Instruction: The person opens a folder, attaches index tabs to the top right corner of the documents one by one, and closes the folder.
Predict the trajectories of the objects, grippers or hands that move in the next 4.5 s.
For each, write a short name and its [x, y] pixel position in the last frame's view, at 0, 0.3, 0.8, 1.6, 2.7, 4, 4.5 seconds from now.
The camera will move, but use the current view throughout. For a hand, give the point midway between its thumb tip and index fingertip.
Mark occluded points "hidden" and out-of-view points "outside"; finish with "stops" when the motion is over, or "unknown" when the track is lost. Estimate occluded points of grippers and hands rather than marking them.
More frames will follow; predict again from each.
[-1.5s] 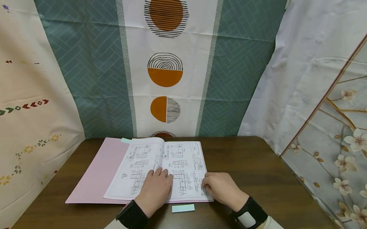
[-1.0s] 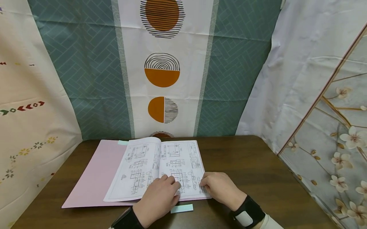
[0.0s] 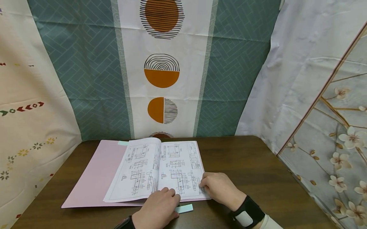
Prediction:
pad of mint green index tabs: [183, 209] [184, 210] [185, 207] [186, 194] [182, 176] [182, 180] [182, 181]
left hand: [176, 212] [176, 211] [178, 211] [178, 196] [174, 180] [178, 184] [178, 184]
right hand: [200, 188] [200, 188] [200, 188] [200, 188] [194, 176] [185, 181] [186, 180]

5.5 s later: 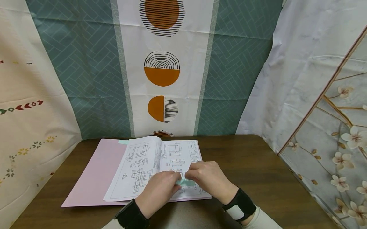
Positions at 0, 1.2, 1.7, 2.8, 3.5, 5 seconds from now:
pad of mint green index tabs: [185, 183] [179, 186] [184, 203] [185, 209] stops
single mint green index tab: [185, 177] [187, 171] [187, 171] [185, 175] [188, 168] [195, 141]
left hand: [179, 187] [172, 190] [177, 205] [178, 215] [171, 186] [169, 186]
right hand: [184, 179] [189, 171] [190, 172] [189, 174] [191, 168] [198, 142]

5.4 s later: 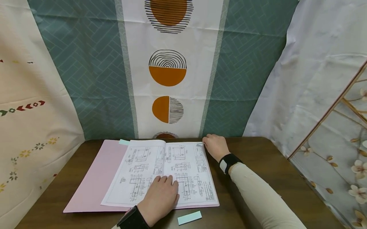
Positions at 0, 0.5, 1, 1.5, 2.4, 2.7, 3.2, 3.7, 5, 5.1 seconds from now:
left hand: [175, 191] [175, 191] [175, 191] [175, 191] [187, 175] [198, 157] [201, 154] [198, 151] [193, 170] [193, 179]

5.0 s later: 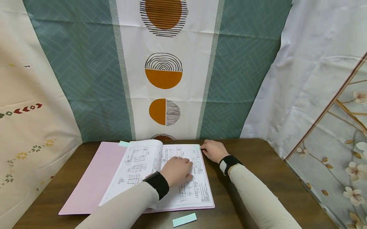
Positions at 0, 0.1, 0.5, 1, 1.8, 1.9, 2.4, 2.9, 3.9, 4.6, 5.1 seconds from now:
single mint green index tab: [198, 147] [199, 148] [202, 147] [202, 147] [202, 147] [202, 147] [202, 147] [182, 139] [139, 123] hidden hidden
white technical drawing page: [194, 177] [194, 177] [194, 177] [194, 177] [181, 175] [181, 175] [178, 172] [166, 170] [147, 164] [136, 172] [134, 174]
left hand: [189, 172] [189, 181] [187, 201] [185, 204] [182, 200] [181, 201] [177, 196] [161, 191] [141, 176] [138, 195] [167, 187]
right hand: [200, 150] [200, 151] [202, 161] [204, 181] [208, 190] [207, 192] [207, 195] [201, 194] stops

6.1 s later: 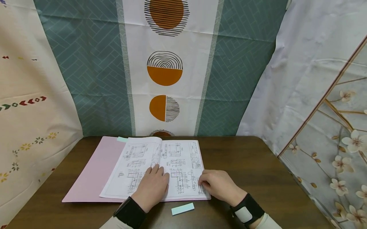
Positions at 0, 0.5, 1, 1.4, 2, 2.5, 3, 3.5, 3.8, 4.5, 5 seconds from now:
pad of mint green index tabs: [183, 209] [183, 209] [183, 209] [183, 209] [184, 208] [185, 210] [186, 209] [188, 204] [187, 189] [181, 169] [181, 172]
left hand: [166, 181] [170, 183] [180, 196] [179, 209] [177, 214] [176, 212] [177, 211] [177, 209] [177, 193] [176, 173] [177, 176]
right hand: [198, 186] [199, 185] [199, 186] [199, 185] [199, 185] [199, 185] [199, 185] [198, 184] [194, 178] [185, 171] [186, 175]

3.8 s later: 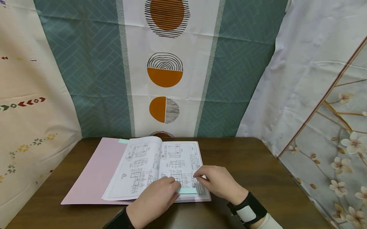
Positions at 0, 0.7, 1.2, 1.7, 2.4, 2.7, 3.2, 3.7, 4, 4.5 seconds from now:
pad of mint green index tabs: [187, 191] [181, 170] [181, 173] [182, 174] [184, 175] stops
left hand: [177, 194] [176, 174] [177, 177] [177, 178] [178, 178] stops
right hand: [194, 179] [185, 173] [186, 176] [186, 174] stops

